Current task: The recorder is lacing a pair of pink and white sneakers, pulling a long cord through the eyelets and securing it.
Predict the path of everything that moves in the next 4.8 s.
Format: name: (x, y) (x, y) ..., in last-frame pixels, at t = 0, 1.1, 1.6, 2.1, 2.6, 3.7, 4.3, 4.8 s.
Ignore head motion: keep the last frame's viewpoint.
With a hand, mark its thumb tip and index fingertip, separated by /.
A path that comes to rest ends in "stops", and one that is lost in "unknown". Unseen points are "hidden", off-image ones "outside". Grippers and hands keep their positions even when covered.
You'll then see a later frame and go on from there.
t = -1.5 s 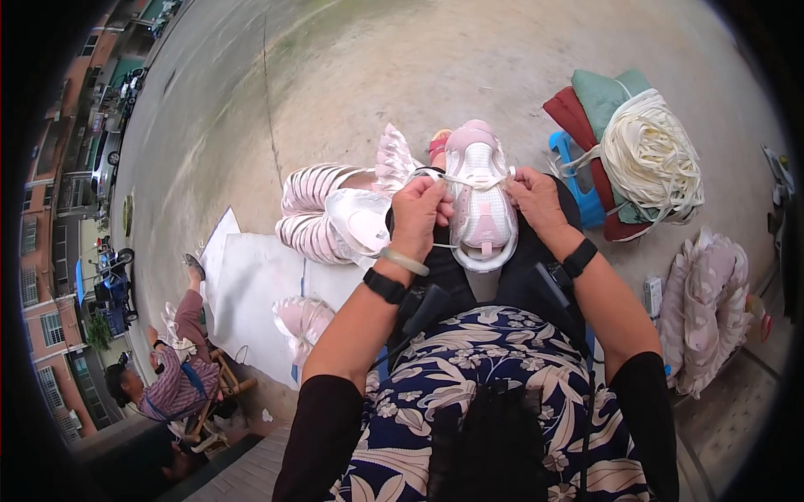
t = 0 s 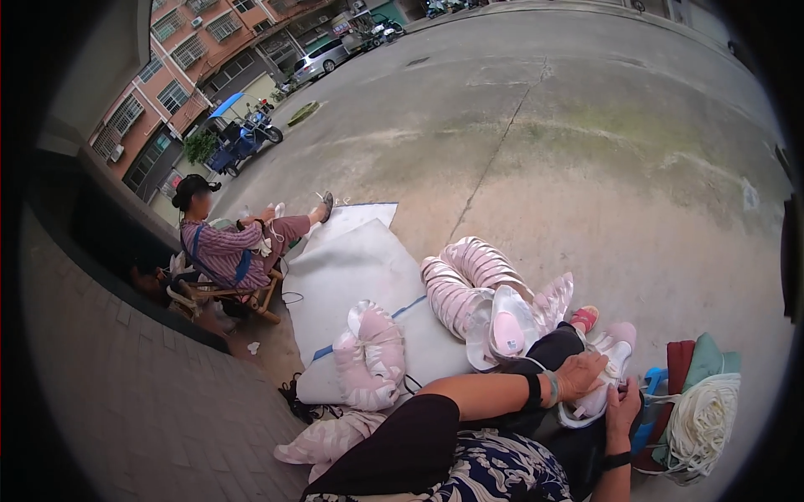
white shoelace: (612, 380) (604, 367) (602, 364) (603, 363) (621, 376) (610, 374) (603, 376) (606, 381)
left hand: (597, 380)/(603, 360) (595, 375)/(596, 368) (595, 375)/(594, 367) (596, 373)/(596, 367) (599, 372)/(603, 365) (606, 355)/(613, 345) (590, 358)/(588, 356) (583, 358)/(589, 351)
right hand: (612, 389)/(626, 378) (604, 378)/(608, 375) (597, 370)/(601, 373) (598, 368)/(601, 371) (641, 483)/(644, 486) (621, 412)/(630, 402) (607, 404)/(614, 394) (638, 443)/(636, 446)

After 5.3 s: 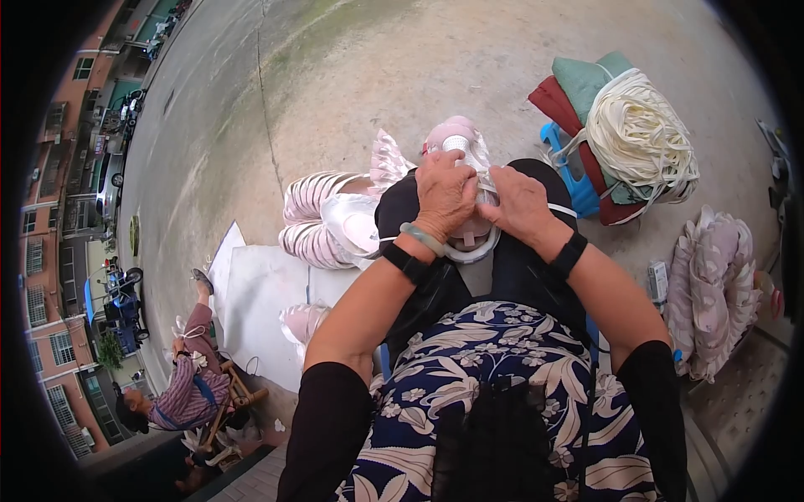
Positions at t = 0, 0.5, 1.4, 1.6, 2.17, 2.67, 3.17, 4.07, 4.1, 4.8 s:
white shoelace: (484, 188) (485, 188) (458, 188) (459, 186) (468, 185) (468, 183) (458, 187) (468, 185) (468, 184) (458, 186)
left hand: (471, 182)/(471, 176) (477, 184)/(476, 178) (337, 254)/(330, 243) (406, 212)/(402, 195) (453, 208)/(458, 186) (456, 202)/(453, 188) (410, 208)/(407, 211) (370, 230)/(369, 227) (370, 232)/(369, 228) (361, 237)/(360, 237)
right hand: (485, 204)/(496, 183) (491, 195)/(487, 182) (484, 198)/(493, 165) (492, 189)/(490, 171) (487, 189)/(493, 188) (482, 181)/(499, 179) (476, 180)/(495, 177) (532, 197)/(530, 199) (531, 201)/(527, 201) (498, 202)/(473, 181)

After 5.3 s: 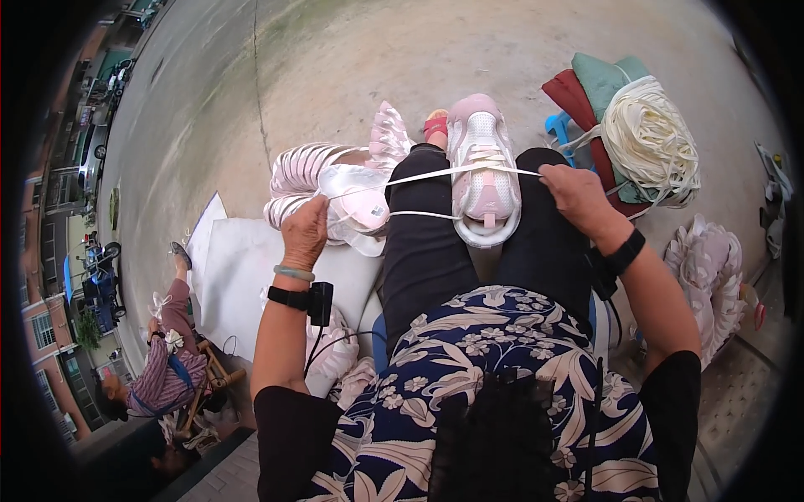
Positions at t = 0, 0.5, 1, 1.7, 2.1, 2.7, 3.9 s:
left hand: (325, 203)/(324, 201) (266, 240)/(267, 244) (260, 232)/(262, 237) (470, 162)/(462, 163) (458, 158)/(461, 170) (441, 167)/(442, 178) (447, 164)/(446, 177)
right hand: (549, 182)/(543, 176) (655, 209)/(653, 203) unknown

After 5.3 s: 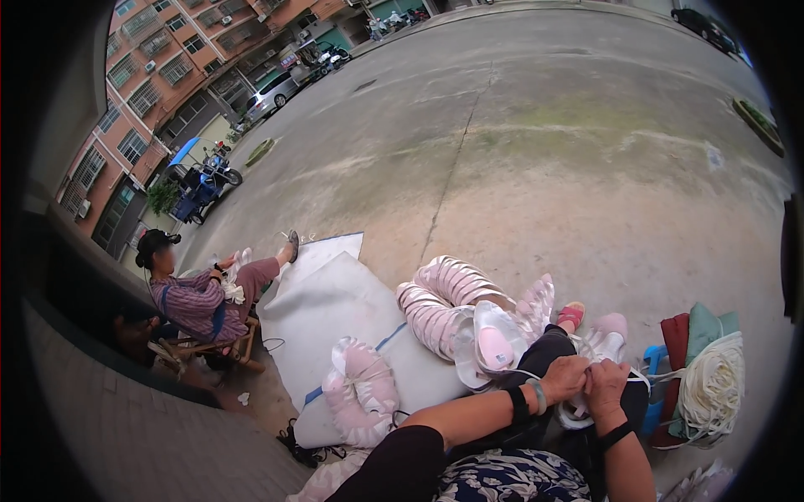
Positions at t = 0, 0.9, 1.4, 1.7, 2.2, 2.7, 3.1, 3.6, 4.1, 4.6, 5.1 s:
white shoelace: (595, 360) (597, 371) (610, 373) (610, 376) (615, 376) (592, 374) (593, 374) (595, 375) (603, 376) (602, 370) (609, 377)
left hand: (584, 373)/(583, 370) (584, 368)/(587, 363) (602, 382)/(600, 379) (603, 384)/(599, 381) (607, 382)/(602, 381) (455, 372)/(456, 377) (512, 366)/(516, 363) (567, 377)/(576, 374) (585, 378)/(586, 369) (594, 370)/(589, 369) (597, 373)/(599, 369)
right hand: (588, 373)/(591, 374) (633, 437)/(649, 421) (599, 398)/(617, 382) (603, 396)/(619, 379) (608, 394)/(615, 381) (602, 400)/(618, 393) (613, 387)/(621, 380) (623, 373)/(617, 378) (627, 375)/(623, 388) stops

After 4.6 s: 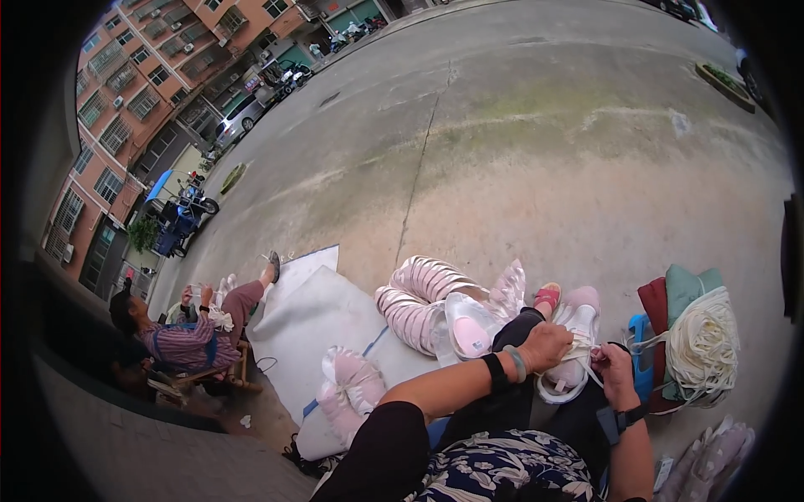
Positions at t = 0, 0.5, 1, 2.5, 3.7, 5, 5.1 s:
left hand: (570, 346)/(564, 345) (573, 348)/(575, 344) (577, 354)/(590, 343) (565, 352)/(555, 343) (533, 360)/(532, 361) (457, 333)/(461, 332) (452, 332)/(454, 330)
right hand: (605, 346)/(603, 357) (608, 346)/(604, 356) (610, 349)/(606, 348) (595, 385)/(607, 375) (590, 371)/(592, 368) (621, 383)/(628, 378) (629, 386)/(635, 383)

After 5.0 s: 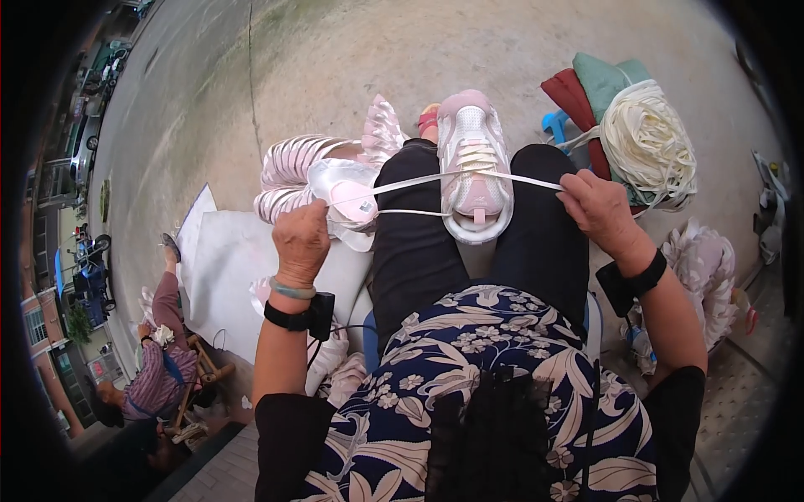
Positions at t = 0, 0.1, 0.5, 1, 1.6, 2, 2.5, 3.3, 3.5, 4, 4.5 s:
white shoelace: (475, 169) (474, 170) (475, 170) (477, 164) (476, 165) (477, 163) (474, 164) (556, 208) (539, 176) (521, 174) (517, 176)
left hand: (322, 210)/(326, 208) (316, 212)/(318, 210) (323, 227)/(327, 226) (299, 195)/(300, 193) (268, 228)/(268, 228) (255, 247)/(254, 253) (248, 230)/(247, 236) (532, 201)/(551, 183) (564, 255)/(574, 248) (572, 261)/(568, 255) (630, 261)/(627, 269)
right hand: (564, 197)/(571, 190) (576, 199)/(583, 194) (598, 196)/(599, 191) (625, 163)/(623, 156) (649, 201)/(650, 196) (639, 220)/(640, 216) (643, 238)/(645, 232) (594, 152)/(562, 153) (612, 146)/(589, 145) (626, 163)/(611, 161) (700, 154)/(690, 145)

